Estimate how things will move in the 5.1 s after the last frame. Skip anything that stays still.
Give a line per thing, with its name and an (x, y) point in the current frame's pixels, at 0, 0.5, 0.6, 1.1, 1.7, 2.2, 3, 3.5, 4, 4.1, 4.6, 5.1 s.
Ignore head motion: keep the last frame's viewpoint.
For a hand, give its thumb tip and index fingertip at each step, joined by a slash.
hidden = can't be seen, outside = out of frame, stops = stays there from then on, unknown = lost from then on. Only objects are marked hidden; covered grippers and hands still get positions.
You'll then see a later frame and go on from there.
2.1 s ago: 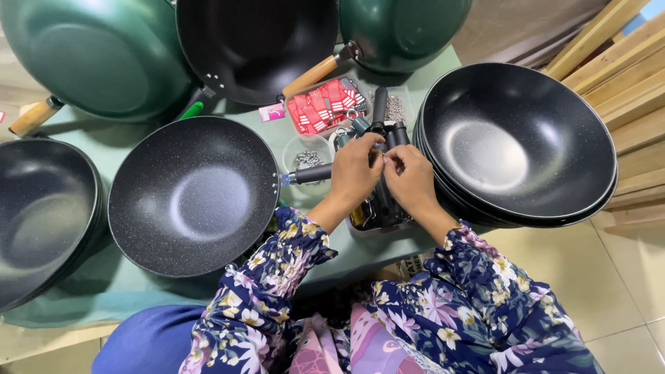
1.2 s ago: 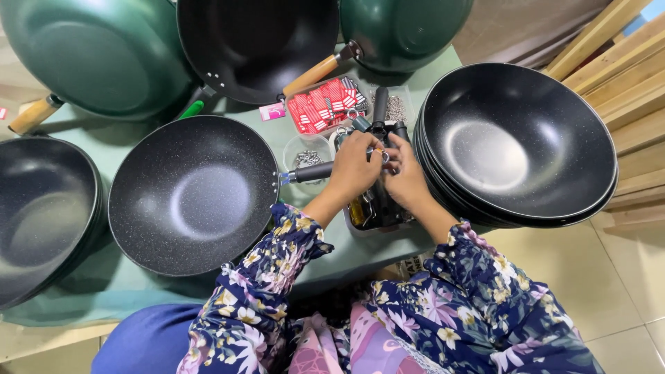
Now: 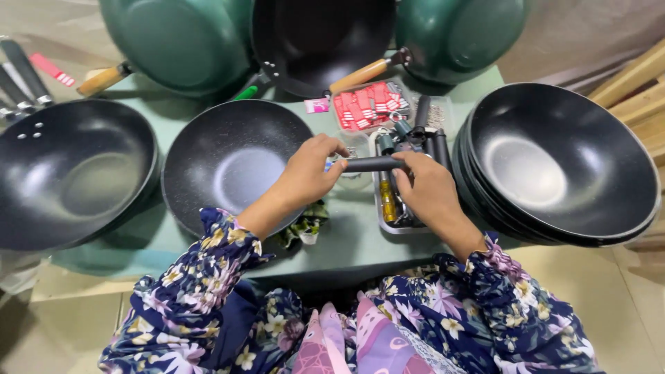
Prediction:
black speckled wok with dark handle: (239, 171) (244, 171) (244, 171) (244, 171) (244, 171) (244, 171) (244, 171) (252, 177) stops
green and yellow patterned cloth: (303, 223) (303, 223) (303, 223) (303, 223) (303, 223) (305, 235) (276, 172) (292, 166) (229, 159) (230, 185) (303, 170) (226, 141)
left hand: (345, 163)/(346, 156) (292, 198)/(293, 193) (282, 200)/(284, 194) (259, 204)/(263, 196) (292, 215)/(295, 210) (299, 215)/(300, 210) (279, 179)/(279, 147) (293, 191)/(297, 161) (237, 174)/(235, 154) (258, 203)/(235, 182) (307, 185)/(309, 161) (233, 144)/(231, 142)
right hand: (396, 170)/(393, 155) (301, 172)/(294, 167) (291, 176)/(283, 172) (299, 165)/(293, 160) (328, 210)/(331, 208) (309, 231)/(316, 213) (334, 186)/(312, 160) (362, 174)/(359, 160) stops

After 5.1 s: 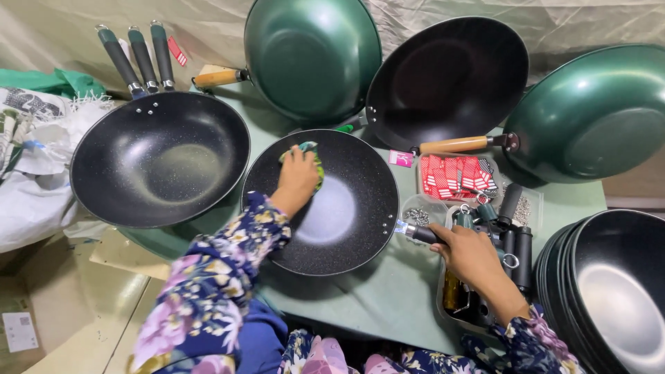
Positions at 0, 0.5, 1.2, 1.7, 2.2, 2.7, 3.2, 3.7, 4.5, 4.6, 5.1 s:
green and yellow patterned cloth: (306, 163) (340, 253) (325, 166) (311, 216) (359, 205) (314, 187) (367, 229) (348, 134) (261, 168) (259, 176) (355, 224)
left hand: (312, 167)/(311, 165) (342, 260)/(346, 248) (329, 172)/(335, 165) (308, 231)/(318, 212) (353, 215)/(365, 202) (322, 185)/(316, 183) (357, 244)/(377, 223) (353, 142)/(361, 129) (273, 181)/(269, 166) (272, 192)/(267, 180) (346, 243)/(365, 218)
right hand: (430, 245)/(430, 226) (430, 245)/(429, 226) (430, 245)/(430, 226) (441, 254)/(439, 226) (526, 204)/(517, 194) (506, 208)/(503, 199) (450, 251)/(445, 232) (452, 246)/(447, 228) stops

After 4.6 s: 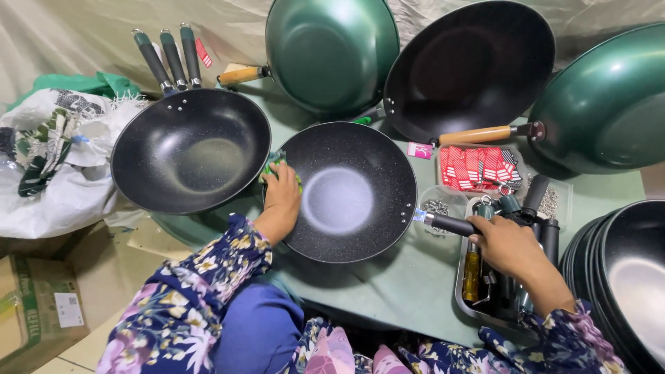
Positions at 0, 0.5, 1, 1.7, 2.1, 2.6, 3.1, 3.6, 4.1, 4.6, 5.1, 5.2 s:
green and yellow patterned cloth: (281, 169) (373, 217) (336, 175) (404, 215) (419, 221) (412, 225) (445, 221) (513, 238) (455, 224) (407, 245) (417, 228) (418, 222)
left hand: (292, 185)/(288, 173) (364, 235)/(384, 210) (334, 187)/(340, 165) (399, 222)/(402, 205) (414, 228)/(423, 203) (408, 230)/(420, 218) (426, 223)/(445, 203) (506, 246)/(530, 225) (438, 218)/(458, 207) (406, 272)/(412, 237) (413, 221)/(426, 200) (414, 214)/(427, 195)
right hand: (471, 236)/(470, 222) (471, 235)/(468, 218) (471, 231)/(467, 213) (470, 233)/(466, 213) (471, 234)/(465, 214) (470, 236)/(466, 216) (508, 249)/(501, 220) (540, 206)/(518, 212) (495, 234)/(514, 218) (495, 238)/(498, 223) (502, 228)/(505, 212) (503, 229)/(506, 212)

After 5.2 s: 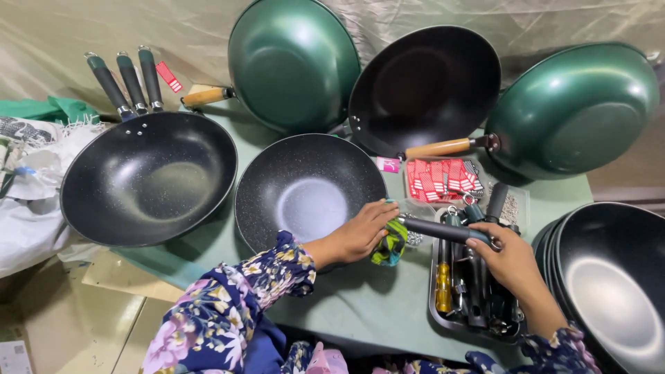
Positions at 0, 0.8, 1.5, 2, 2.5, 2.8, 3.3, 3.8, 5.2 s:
black speckled wok with dark handle: (311, 202) (312, 212) (313, 211) (314, 213) (313, 216) (313, 213) stops
green and yellow patterned cloth: (390, 238) (317, 158) (284, 260) (374, 239) (296, 217) (332, 260) (332, 189) (313, 259) (356, 243)
left hand: (385, 231)/(397, 211) (310, 156)/(317, 137) (273, 256)/(270, 247) (376, 241)/(373, 216) (294, 227)/(305, 202) (336, 272)/(343, 261) (338, 213)/(342, 184) (318, 272)/(309, 270) (352, 255)/(365, 233)

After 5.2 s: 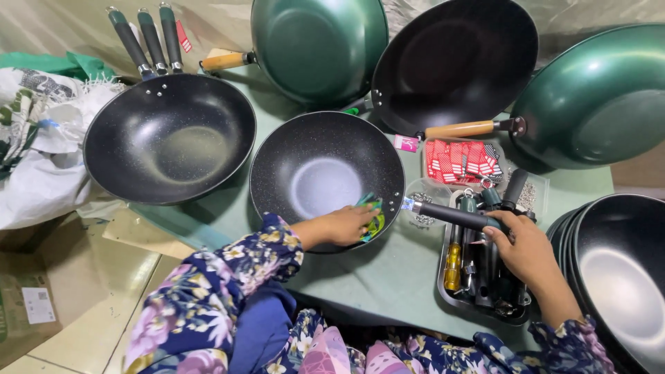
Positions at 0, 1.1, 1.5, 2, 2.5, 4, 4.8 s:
green and yellow patterned cloth: (370, 217) (377, 215) (358, 165) (321, 227) (359, 186) (317, 202) (393, 163)
left hand: (365, 229)/(379, 209) (369, 223)/(384, 206) (358, 170)/(367, 155) (324, 220)/(318, 220) (354, 194)/(369, 170) (315, 199)/(309, 202) (377, 171)/(405, 149)

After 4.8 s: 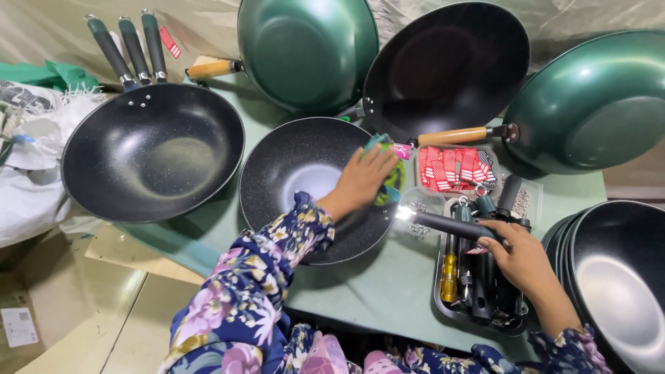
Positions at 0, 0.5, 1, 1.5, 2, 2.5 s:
green and yellow patterned cloth: (387, 170) (317, 142) (263, 175) (323, 253) (359, 207) (316, 204)
left hand: (370, 178)/(398, 155) (308, 136)/(314, 117) (266, 181)/(265, 158) (310, 257)/(300, 259) (343, 221)/(362, 187) (306, 212)/(306, 181)

